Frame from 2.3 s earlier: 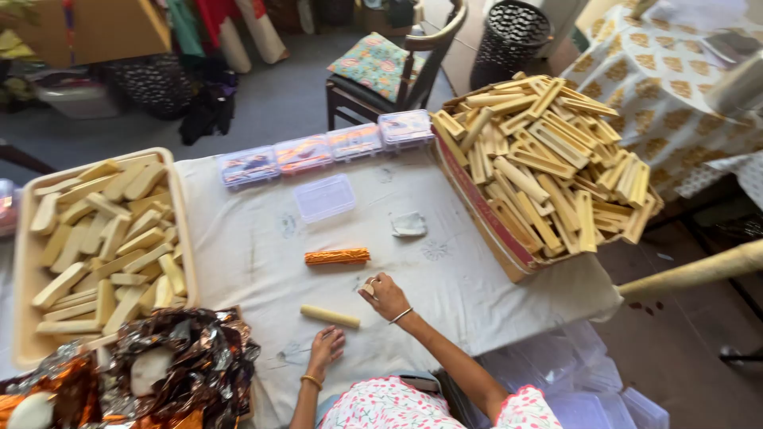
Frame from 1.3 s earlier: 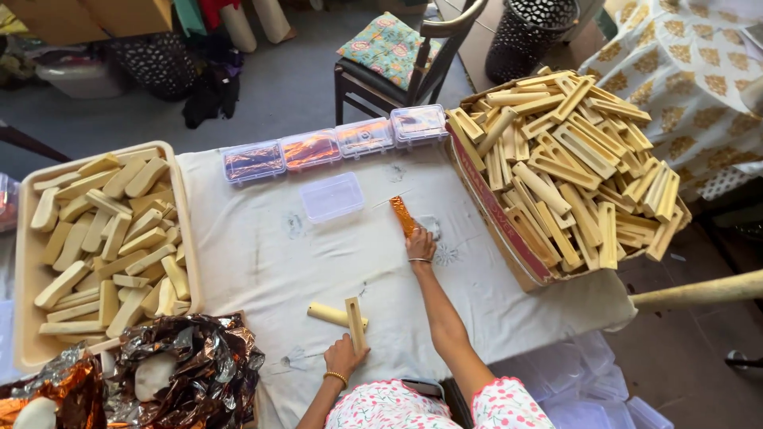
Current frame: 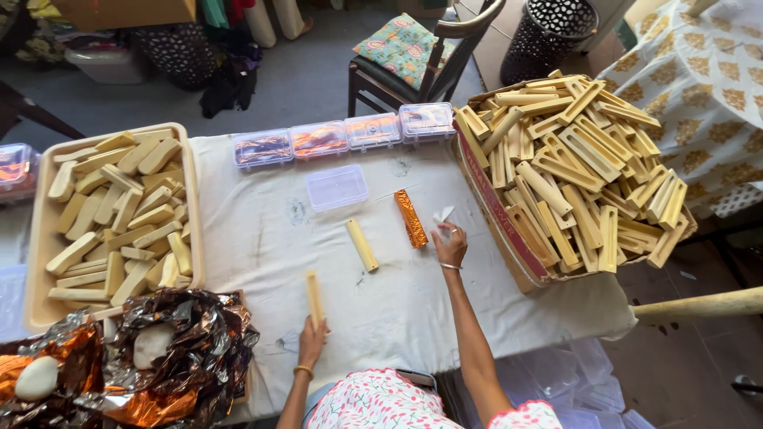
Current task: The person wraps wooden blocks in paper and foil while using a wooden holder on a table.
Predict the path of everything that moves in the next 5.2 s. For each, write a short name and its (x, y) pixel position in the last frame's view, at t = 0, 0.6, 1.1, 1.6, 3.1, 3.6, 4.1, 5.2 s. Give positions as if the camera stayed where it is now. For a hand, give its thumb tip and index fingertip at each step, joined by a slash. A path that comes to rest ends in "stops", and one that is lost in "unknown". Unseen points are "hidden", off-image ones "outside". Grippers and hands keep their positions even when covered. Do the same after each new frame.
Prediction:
grooved wooden holder: (314, 300) (354, 288) (353, 289) (353, 291) (343, 304) (339, 302) (337, 299) (329, 305)
small grey-white paper piece: (445, 220) (333, 300) (333, 309) (340, 310) (326, 327) (318, 317) (313, 318) (341, 295)
left hand: (322, 318)/(321, 319) (323, 301)/(334, 298) (325, 305)/(334, 300) (327, 309)/(331, 299) (306, 309)/(316, 300) (301, 308)/(312, 299) (304, 309)/(309, 301) (305, 308)/(316, 300)
right hand: (432, 230)/(438, 226) (336, 321)/(331, 312) (326, 324)/(330, 304) (335, 311)/(346, 282) (328, 335)/(323, 312) (319, 328)/(320, 314) (307, 320)/(312, 316) (332, 309)/(336, 295)

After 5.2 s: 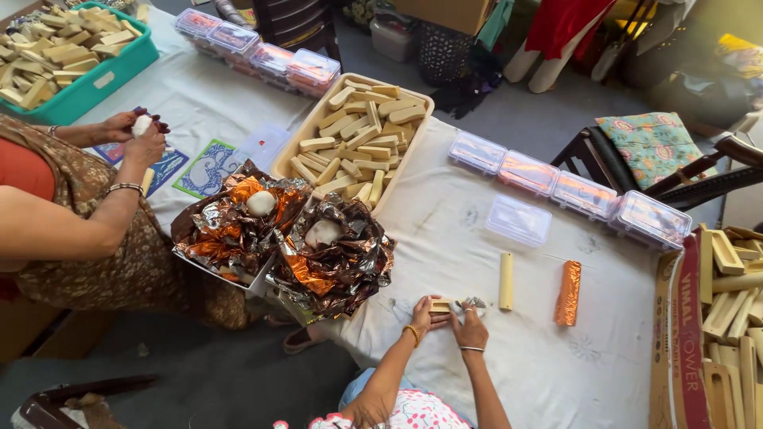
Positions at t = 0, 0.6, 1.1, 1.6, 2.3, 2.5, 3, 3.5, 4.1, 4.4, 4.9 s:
small grey-white paper piece: (471, 305) (466, 304) (445, 310) (465, 305) (472, 302) (495, 302) (442, 301) (438, 306) (453, 309) (451, 309) (472, 308)
right hand: (453, 311)/(464, 303) (458, 300)/(462, 299) (447, 310)/(450, 301) (448, 316)/(465, 301) (467, 320)/(474, 294) (491, 309)/(493, 297) (446, 303)/(443, 299) (444, 305)/(442, 299) (459, 310)/(457, 305) (452, 307)/(455, 299) (476, 315)/(477, 306)

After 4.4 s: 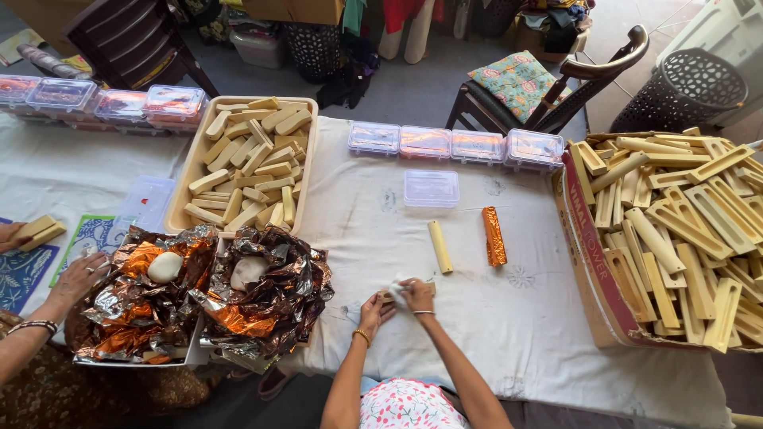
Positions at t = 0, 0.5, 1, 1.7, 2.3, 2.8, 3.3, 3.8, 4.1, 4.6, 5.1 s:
small grey-white paper piece: (401, 293) (417, 285) (413, 291) (424, 294) (423, 288) (436, 285) (417, 298) (406, 296) (421, 300) (398, 306) (421, 290)
right hand: (401, 291)/(401, 283) (423, 291)/(422, 282) (419, 291)/(417, 291) (424, 292)/(427, 289) (413, 295)/(421, 286) (434, 302)/(437, 279) (415, 314)/(414, 293) (396, 311)/(406, 293) (419, 305)/(418, 292) (398, 313)/(399, 296) (413, 305)/(416, 289)

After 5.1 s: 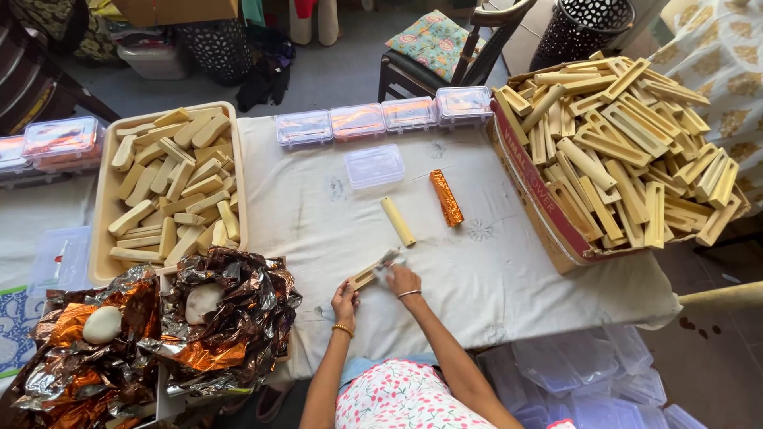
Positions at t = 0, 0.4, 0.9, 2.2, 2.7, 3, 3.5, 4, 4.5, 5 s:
small grey-white paper piece: (386, 266) (381, 269) (367, 279) (364, 275) (388, 258) (362, 274) (402, 256) (377, 277) (365, 286) (386, 267)
left hand: (350, 281)/(350, 276) (348, 281)/(348, 277) (349, 282)/(348, 277) (349, 282)/(350, 277) (349, 279)/(352, 277) (348, 276)/(356, 277) (367, 277)/(366, 268) (360, 278)/(358, 271) stops
right hand: (382, 281)/(381, 265) (374, 288)/(375, 266) (367, 295)/(368, 271) (355, 302)/(358, 270) (373, 280)/(383, 251) (361, 296)/(358, 271) (396, 263)/(392, 253) (382, 277)/(375, 264) (362, 291)/(357, 275) (387, 275)/(377, 258)

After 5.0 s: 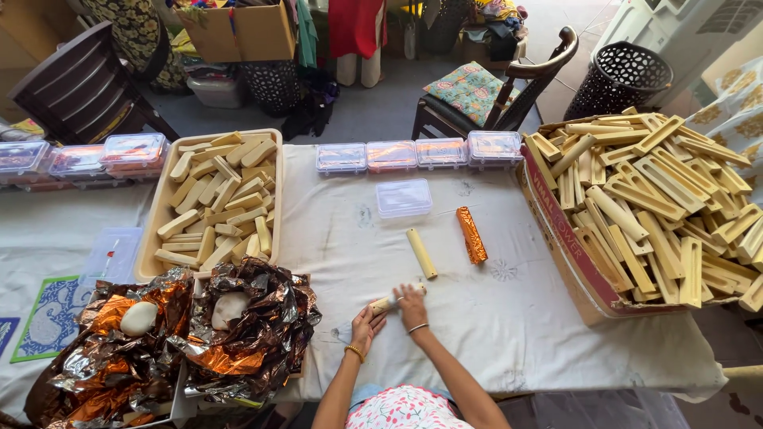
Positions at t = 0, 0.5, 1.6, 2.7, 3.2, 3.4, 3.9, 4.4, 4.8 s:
small grey-white paper piece: (403, 294) (416, 291) (409, 289) (389, 303) (407, 288) (407, 285) (376, 295) (387, 294) (410, 286)
left hand: (372, 304)/(378, 297) (369, 302)/(378, 299) (369, 301)/(379, 301) (362, 300)/(374, 303) (357, 299)/(379, 300) (356, 299)/(377, 299) (346, 299)/(363, 294) (377, 301)/(380, 301) (385, 296)/(387, 291)
right hand: (403, 302)/(394, 285) (418, 296)/(404, 280) (402, 302)/(398, 281) (384, 311)/(381, 289) (407, 294)/(403, 275) (405, 293)/(401, 274) (362, 315)/(353, 295) (381, 300)/(378, 299) (411, 286)/(407, 275)

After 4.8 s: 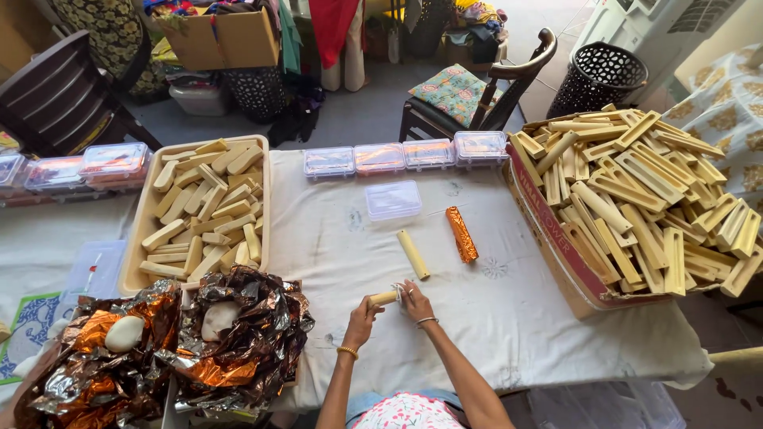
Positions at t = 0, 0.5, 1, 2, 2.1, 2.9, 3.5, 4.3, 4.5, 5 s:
small grey-white paper piece: (402, 291) (398, 296) (393, 305) (393, 306) (387, 308) (392, 312) (395, 306) (407, 293) (387, 305) (417, 289)
right hand: (402, 290)/(399, 280) (396, 288)/(389, 283) (395, 302)/(390, 295) (400, 311)/(390, 303) (393, 318)/(382, 308) (397, 308)/(395, 304) (388, 304)/(388, 291) (406, 297)/(397, 286) (389, 301)/(384, 300) (419, 289)/(417, 283)

